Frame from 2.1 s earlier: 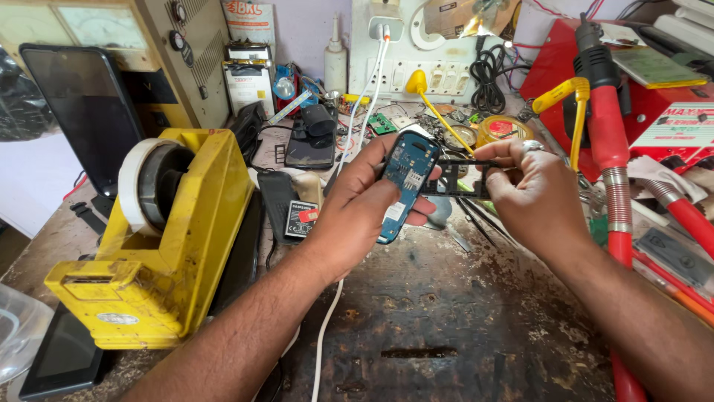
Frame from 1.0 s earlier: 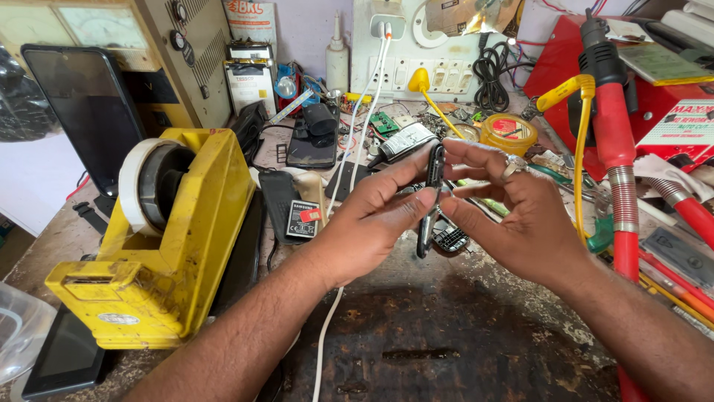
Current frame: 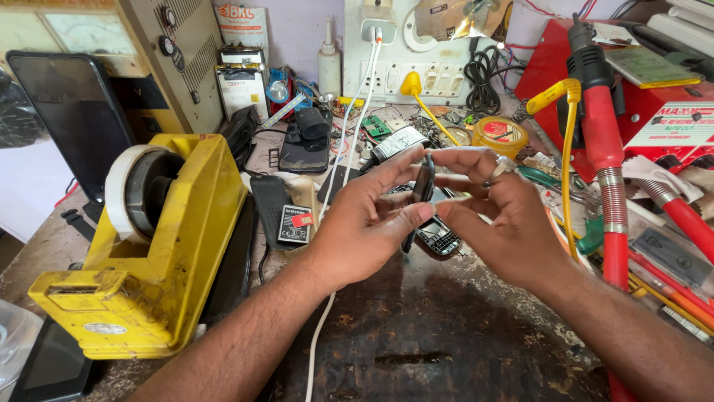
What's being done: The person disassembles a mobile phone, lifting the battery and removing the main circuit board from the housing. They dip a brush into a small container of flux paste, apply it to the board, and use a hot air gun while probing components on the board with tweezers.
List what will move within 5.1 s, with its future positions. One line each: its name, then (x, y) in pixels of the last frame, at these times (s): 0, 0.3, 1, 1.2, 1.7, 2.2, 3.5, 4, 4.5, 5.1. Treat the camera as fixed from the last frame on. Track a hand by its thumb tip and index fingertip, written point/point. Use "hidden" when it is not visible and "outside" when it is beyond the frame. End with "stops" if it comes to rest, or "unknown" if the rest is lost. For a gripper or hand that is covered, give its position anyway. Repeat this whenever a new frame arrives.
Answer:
blue phone circuit board: (423, 201) hidden hidden hidden hidden hidden (431, 216) (416, 214) (415, 220) (421, 216)
black phone front housing with keypad: (418, 202) (425, 201) (425, 206) (426, 201) (441, 204) (437, 216) (425, 222) (407, 212) (409, 217) (413, 211)
left hand: (430, 213)/(421, 145) (435, 222)/(437, 153) (439, 231)/(442, 160) (433, 223)/(429, 144) (437, 231)/(455, 155) (436, 238)/(445, 154) (435, 222)/(450, 168) (406, 179)/(431, 167) (407, 183)/(435, 191) (409, 180)/(439, 175)
right hand: (443, 212)/(438, 163) (453, 202)/(453, 167) (457, 210)/(461, 154) (453, 204)/(464, 154) (444, 225)/(480, 163) (443, 220)/(469, 168) (453, 207)/(457, 187) (457, 198)/(453, 180) (456, 192)/(448, 179) (482, 190)/(465, 168)

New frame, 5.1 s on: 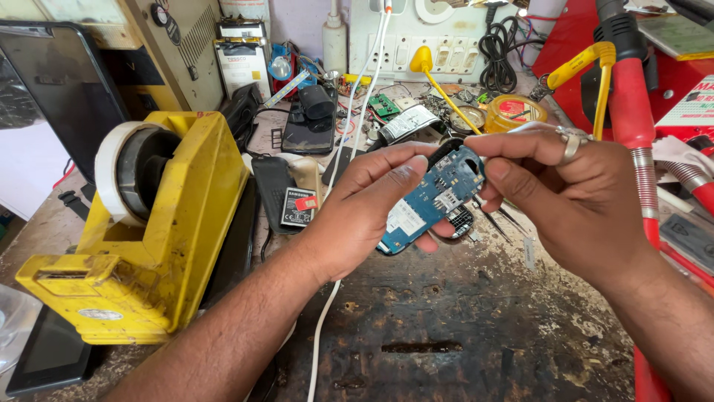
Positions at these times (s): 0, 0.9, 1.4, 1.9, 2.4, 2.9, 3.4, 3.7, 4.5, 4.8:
blue phone circuit board: (430, 200) (437, 183) (446, 157) (448, 164) (454, 174) (458, 173) (441, 160) (447, 160) (434, 169) (407, 167)
black phone front housing with keypad: (422, 194) (426, 181) (438, 162) (438, 170) (440, 184) (420, 179) (321, 126) (380, 167) hidden hidden
metal shield cover with white label: (405, 219) (413, 189) (430, 150) (436, 155) (444, 164) (441, 159) (439, 155) (439, 153) (414, 178) (401, 201)
left hand: (417, 162)/(450, 156) (413, 158)/(430, 151) (420, 191)/(428, 103) (419, 190)/(429, 112) (423, 197)/(446, 119) (394, 187)/(413, 118) (319, 132)/(298, 103) (375, 166)/(366, 140) (421, 187)/(440, 167) (410, 165)/(421, 156)
right hand: (496, 172)/(478, 149) (456, 210)/(476, 175) (454, 199)/(473, 140) (450, 200)/(468, 145) (464, 206)/(481, 174) (481, 192)/(456, 165) (460, 197)/(450, 158) (460, 201)/(460, 148) (449, 192)/(451, 128) (481, 163)/(488, 139)

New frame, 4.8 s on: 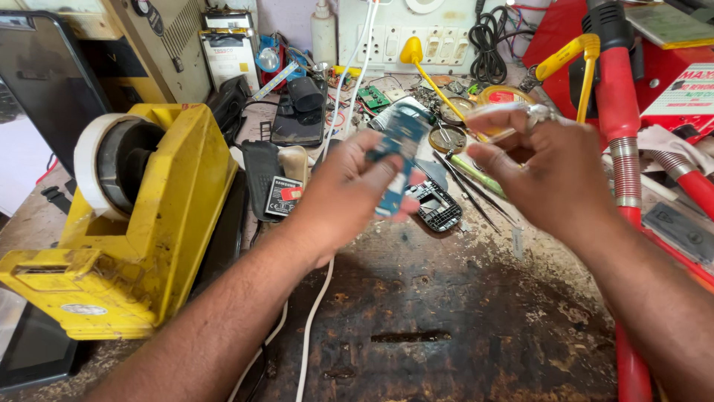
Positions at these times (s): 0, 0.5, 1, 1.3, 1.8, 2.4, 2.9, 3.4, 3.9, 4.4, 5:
blue phone circuit board: (397, 159) (379, 139) (400, 142) (414, 139) (423, 149) (411, 130) (404, 130) (402, 134) (403, 133) (402, 137) (397, 138)
black metal tweezers: (480, 188) (468, 166) (540, 100) (553, 136) (552, 173) (561, 136) (565, 164) (562, 203) (571, 201) (572, 178) (527, 233)
metal shield cover with white label: (392, 193) (386, 172) (405, 175) (407, 174) (410, 178) (423, 165) (434, 153) (438, 144) stops
left hand: (400, 157)/(412, 148) (389, 147)/(400, 125) (404, 148)/(420, 122) (439, 186)/(430, 107) (448, 187)/(425, 118) (402, 135)/(392, 69) (401, 138)/(375, 89) (419, 156)/(381, 105) (416, 156)/(380, 107) (424, 163)/(380, 111) (422, 153)/(377, 118)
right hand: (472, 154)/(478, 130) (480, 186)/(485, 164) (547, 129)/(521, 111) (511, 160)/(536, 133) (501, 180)/(532, 163) (533, 156)/(537, 115) (523, 188)/(554, 156) (479, 195)/(535, 163) (485, 196)/(529, 167) (484, 188)/(513, 176) (451, 184)/(477, 181)

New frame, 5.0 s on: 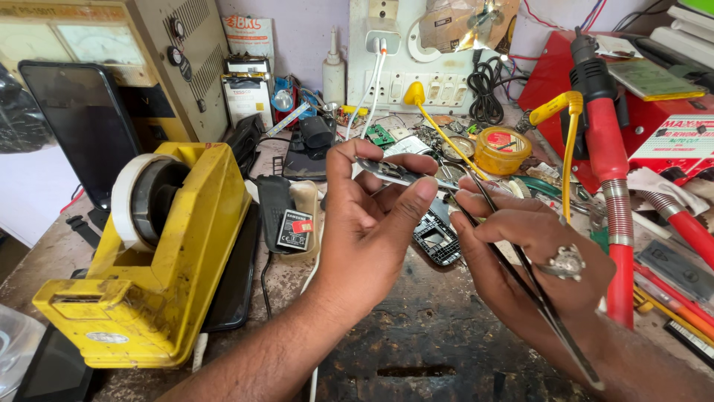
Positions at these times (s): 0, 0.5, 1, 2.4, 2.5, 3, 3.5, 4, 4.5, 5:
blue phone circuit board: (404, 176) (398, 179) (406, 182) (421, 171) (420, 170) (449, 171) (452, 164) (474, 163) (450, 180) (459, 221)
black metal tweezers: (524, 279) (527, 273) (533, 267) (522, 202) (529, 193) (563, 186) (591, 184) (588, 184) (560, 198) (606, 189)
left hand: (427, 191)/(386, 158) (422, 189)/(383, 158) (428, 195)/(389, 154) (413, 185)/(402, 124) (412, 184)/(404, 124) (432, 190)/(423, 117) (442, 212)/(443, 137) (447, 226)/(451, 142) (438, 201)/(445, 161) (453, 228)/(455, 179)
right hand: (455, 220)/(479, 220) (447, 217)/(468, 221) (448, 218)/(465, 226) (478, 201)/(479, 189) (485, 195)/(487, 195) (475, 229)/(476, 212) (479, 231)/(480, 211) (479, 226)/(485, 218) (467, 242)/(472, 229) (490, 219)/(495, 187)

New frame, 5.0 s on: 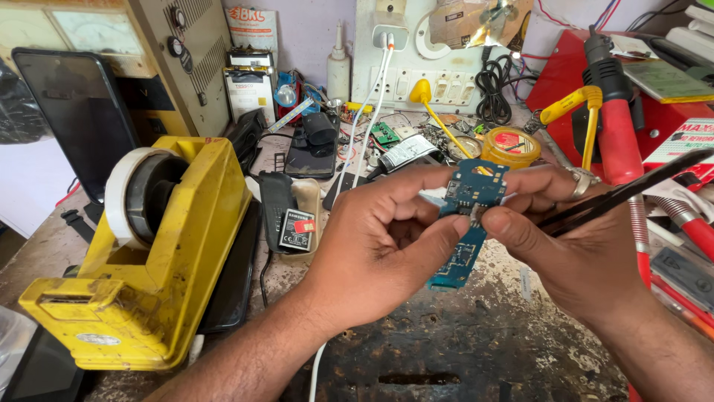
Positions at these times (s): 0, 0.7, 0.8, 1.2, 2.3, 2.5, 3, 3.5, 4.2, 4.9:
blue phone circuit board: (464, 223) (462, 229) (461, 230) (456, 225) (464, 215) (469, 217) (472, 220) (454, 208) (441, 198) (441, 210)
black metal tweezers: (619, 194) (633, 188) (634, 183) (620, 187) (602, 199) (617, 207) (628, 217) (589, 172) (537, 226) (477, 204)
left hand: (458, 231)/(461, 180) (457, 238)/(459, 175) (456, 239)/(460, 176) (460, 247)/(458, 177) (475, 257)/(477, 168) (476, 262)/(477, 166) (483, 257)/(487, 163) (457, 236)/(475, 160) (430, 195)/(453, 159) (461, 240)/(468, 151)
right hand: (497, 222)/(502, 189) (516, 202)/(508, 182) (515, 201)/(507, 182) (504, 204)/(495, 190) (497, 203)/(494, 198) (501, 202)/(500, 200) (506, 201)/(500, 199) (503, 201)/(498, 190) (453, 239)/(455, 201) (458, 243)/(463, 188)

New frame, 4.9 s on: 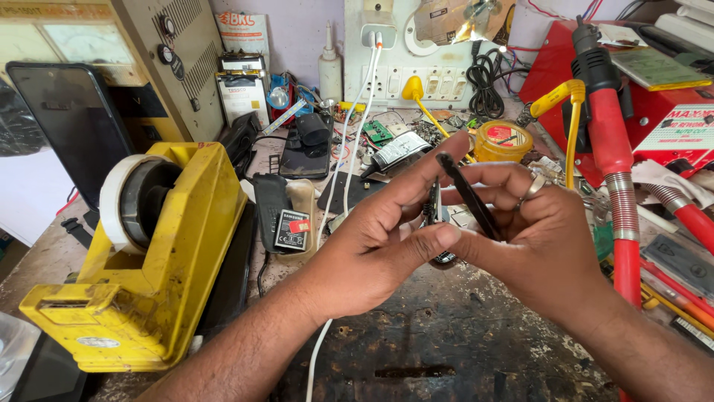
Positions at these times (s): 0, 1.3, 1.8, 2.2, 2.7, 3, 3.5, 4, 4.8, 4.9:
blue phone circuit board: (434, 205) (447, 213) (442, 210) (442, 208) (444, 215) (444, 208) (439, 209) (430, 201) (448, 226) (450, 226)
black metal tweezers: (471, 199) (479, 183) (475, 197) (483, 185) (479, 189) (486, 195) (491, 187) (533, 165) (479, 203) (477, 191)
left hand: (454, 235)/(457, 146) (455, 264)/(438, 141) (450, 246)/(453, 174) (444, 243)/(457, 171) (445, 249)/(464, 175) (448, 237)/(458, 164) (449, 244)/(463, 160) (416, 231)/(426, 164) (418, 240)/(438, 202) (421, 239)/(438, 202)
right hand: (452, 238)/(456, 183) (470, 239)/(471, 189) (463, 226)/(467, 195) (461, 229)/(470, 188) (457, 237)/(471, 223) (467, 231)/(484, 182) (470, 228)/(490, 169) (478, 198)/(476, 170) (465, 213)/(470, 203) (468, 212)/(471, 208)

